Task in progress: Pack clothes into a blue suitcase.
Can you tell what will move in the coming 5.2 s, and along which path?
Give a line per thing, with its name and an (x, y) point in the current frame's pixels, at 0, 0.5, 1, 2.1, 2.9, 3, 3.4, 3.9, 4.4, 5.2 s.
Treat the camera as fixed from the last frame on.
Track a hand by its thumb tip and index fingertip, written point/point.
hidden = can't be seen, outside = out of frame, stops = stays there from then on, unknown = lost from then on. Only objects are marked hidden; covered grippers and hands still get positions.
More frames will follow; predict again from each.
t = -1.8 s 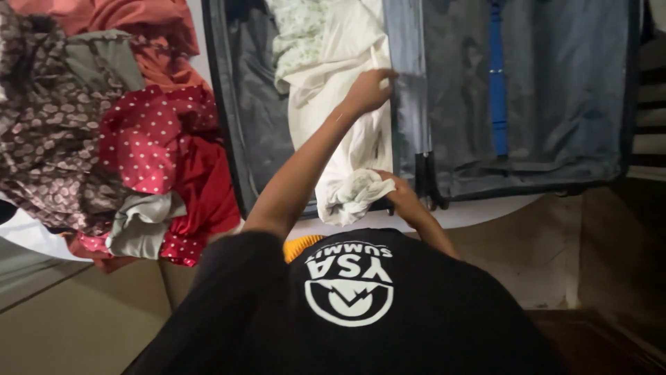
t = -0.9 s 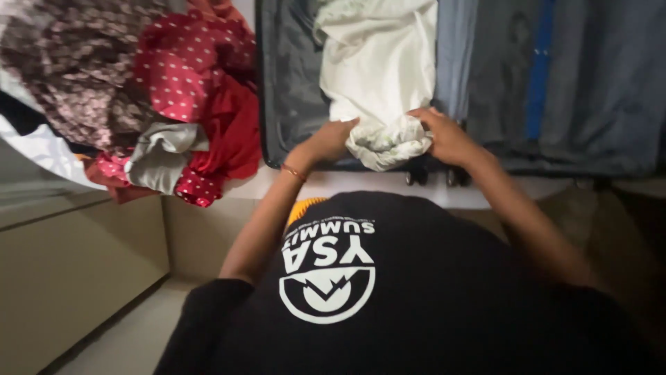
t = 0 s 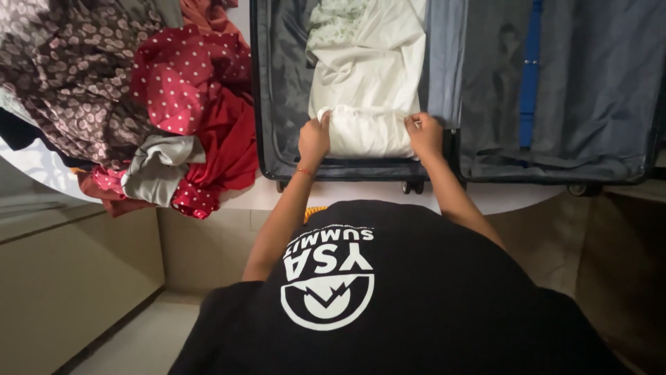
white dress with green floral print: (368, 75) (372, 73) (363, 76) (367, 106) (362, 107) (363, 106) (382, 103) (362, 112) (361, 86) (370, 77)
left hand: (328, 111)/(323, 126) (395, 118)/(370, 96) (360, 89)/(349, 83) (300, 139)/(293, 126) (274, 120)/(268, 106) (265, 117)/(258, 104) (247, 118)/(240, 109) (128, 117)/(136, 127) (169, 53)/(169, 59) (329, 61)/(334, 31)
right hand: (406, 116)/(411, 117) (416, 151)/(415, 151) (393, 164)/(394, 143) (429, 190)/(429, 177) (483, 96)/(499, 76) (500, 94)/(515, 76) (592, 109)/(626, 94) (575, 167)/(590, 144) (616, 80)/(607, 79) (465, 74)/(484, 53)

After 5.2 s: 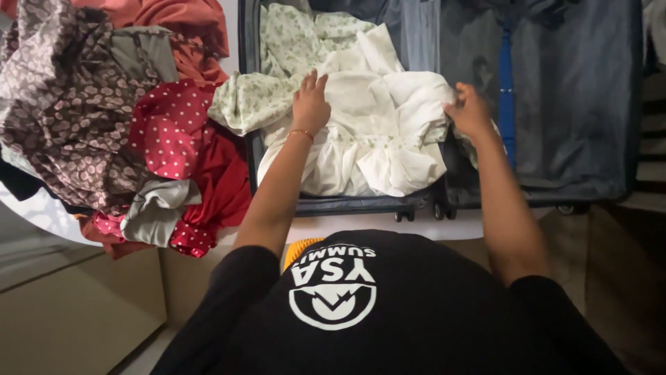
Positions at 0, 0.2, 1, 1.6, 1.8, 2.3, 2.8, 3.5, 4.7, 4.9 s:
white dress with green floral print: (359, 112) (359, 115) (367, 114) (337, 127) (348, 119) (341, 131) (362, 120) (375, 128) stops
left hand: (320, 101)/(323, 75) (314, 114)/(303, 92) (290, 119)/(340, 107) (313, 182)/(320, 175) (308, 128)/(308, 128) (329, 122)/(334, 120) (316, 110)/(322, 92) (341, 122)/(342, 104) (433, 122)/(438, 102) (437, 102)/(440, 93)
right hand: (445, 106)/(460, 87) (453, 133)/(463, 126) (477, 122)/(455, 103) (465, 137)/(459, 120) (459, 124)/(454, 101) (365, 155)/(350, 108) (463, 91)/(474, 87) (519, 83)/(520, 92) (460, 102)/(452, 79) (431, 120)/(451, 79)

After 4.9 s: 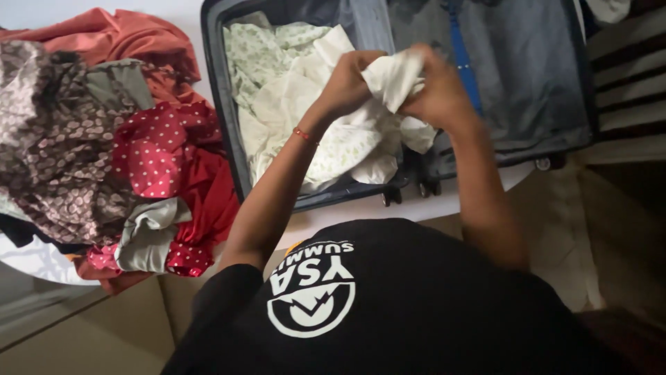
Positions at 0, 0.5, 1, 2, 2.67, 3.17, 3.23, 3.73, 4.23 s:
white dress with green floral print: (338, 117) (338, 103) (334, 108) (329, 114) (321, 146) (315, 157) (315, 157) (303, 134) (312, 112)
left hand: (392, 84)/(394, 75) (336, 49)/(338, 46) (339, 64)/(343, 58) (315, 177)/(323, 163) (277, 230)/(275, 216) (193, 240)/(189, 240) (172, 240)/(171, 238) (170, 113)/(171, 110) (256, 59)/(261, 65)
right hand: (390, 104)/(402, 60) (411, 88)/(411, 79) (377, 116)/(378, 108) (366, 123)/(358, 87) (426, 187)/(416, 173) (473, 189)/(474, 186) (478, 176)/(486, 176) (442, 98)/(431, 78) (356, 34)/(360, 31)

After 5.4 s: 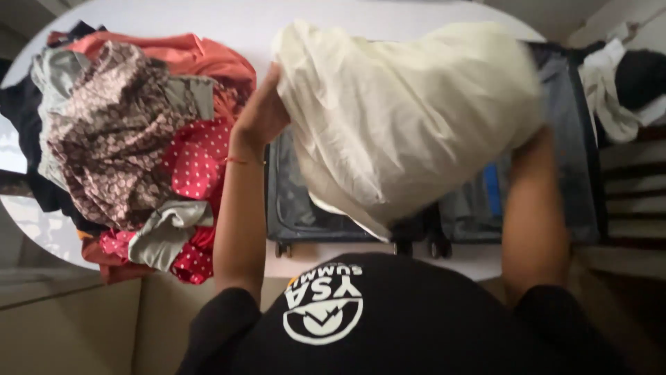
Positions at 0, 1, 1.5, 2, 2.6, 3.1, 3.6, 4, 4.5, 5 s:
white dress with green floral print: (401, 115) (390, 108) (397, 150) (398, 127) (405, 152) (378, 113) (380, 118) (385, 149) (399, 142) (395, 113)
left hand: (278, 67)/(298, 52) (232, 85)/(238, 59) (333, 53)/(337, 39) (412, 68)/(395, 30) (358, 168)/(356, 108) (300, 50)/(317, 33) (344, 75)/(378, 76) (362, 90)/(373, 79) (328, 142)/(360, 142) (358, 137)/(383, 161)
right hand: (501, 91)/(478, 89) (562, 64)/(598, 57) (477, 75)/(509, 66) (419, 79)/(444, 74) (457, 68)/(442, 70) (472, 53)/(468, 47) (445, 127)/(442, 87) (431, 139)/(411, 115) (465, 79)/(439, 70) (449, 70)/(421, 61)

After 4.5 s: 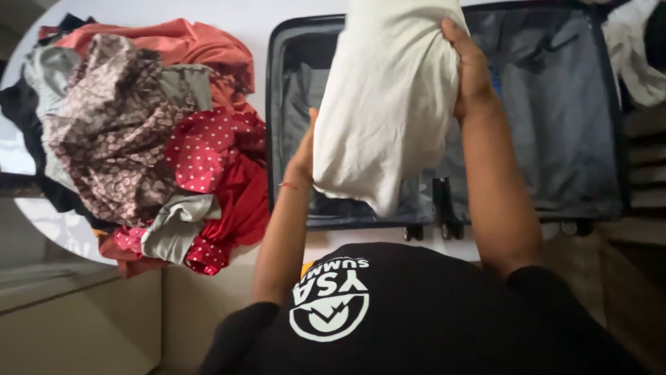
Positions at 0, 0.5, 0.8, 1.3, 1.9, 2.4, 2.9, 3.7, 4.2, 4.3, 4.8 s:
white dress with green floral print: (385, 104) (379, 72) (370, 71) (358, 68) (371, 134) (362, 149) (362, 147) (368, 134) (377, 144) stops
left hand: (312, 109)/(347, 108) (344, 102)/(373, 128) (313, 83)/(355, 88) (336, 55)/(355, 70) (347, 208)/(348, 173) (365, 227)/(364, 211) (357, 235)/(393, 223) (358, 148)/(366, 140) (397, 83)/(359, 63) (386, 82)/(364, 71) (340, 74)/(321, 62)
right hand: (448, 25)/(422, 19) (432, 18)/(404, 13) (424, 60)/(398, 54) (420, 121)/(404, 89) (404, 183)/(395, 181) (391, 222)/(373, 210) (384, 154)/(379, 139) (368, 191)/(359, 172) (371, 204)/(359, 183) stops

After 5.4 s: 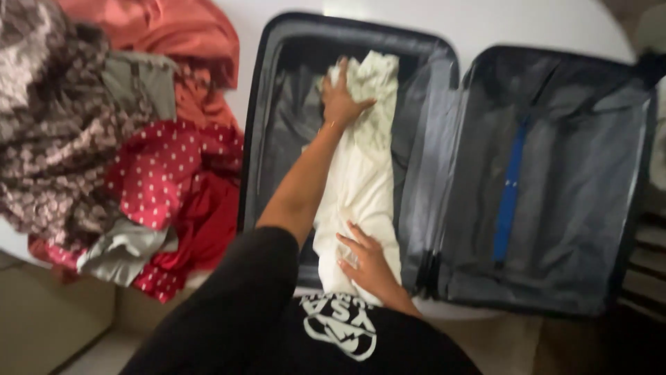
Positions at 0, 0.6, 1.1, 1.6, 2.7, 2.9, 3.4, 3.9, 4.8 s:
white dress with green floral print: (359, 172) (348, 167) (348, 167) (352, 204) (340, 209) (346, 202) (349, 198) (344, 210) (345, 199)
left hand: (372, 102)/(339, 57) (347, 55)/(354, 45) (357, 196)/(369, 170) (315, 257)/(337, 244) (334, 305)/(342, 249) (337, 290)/(348, 261) (326, 234)/(326, 235) (311, 235)/(315, 225) (350, 247)/(353, 215)
right hand: (341, 261)/(337, 235) (354, 264)/(326, 256) (338, 287)/(318, 281) (396, 297)/(389, 263) (371, 259)/(356, 249) (373, 260)/(361, 255) (374, 235)/(387, 223) (368, 306)/(356, 292) (387, 261)/(385, 242)

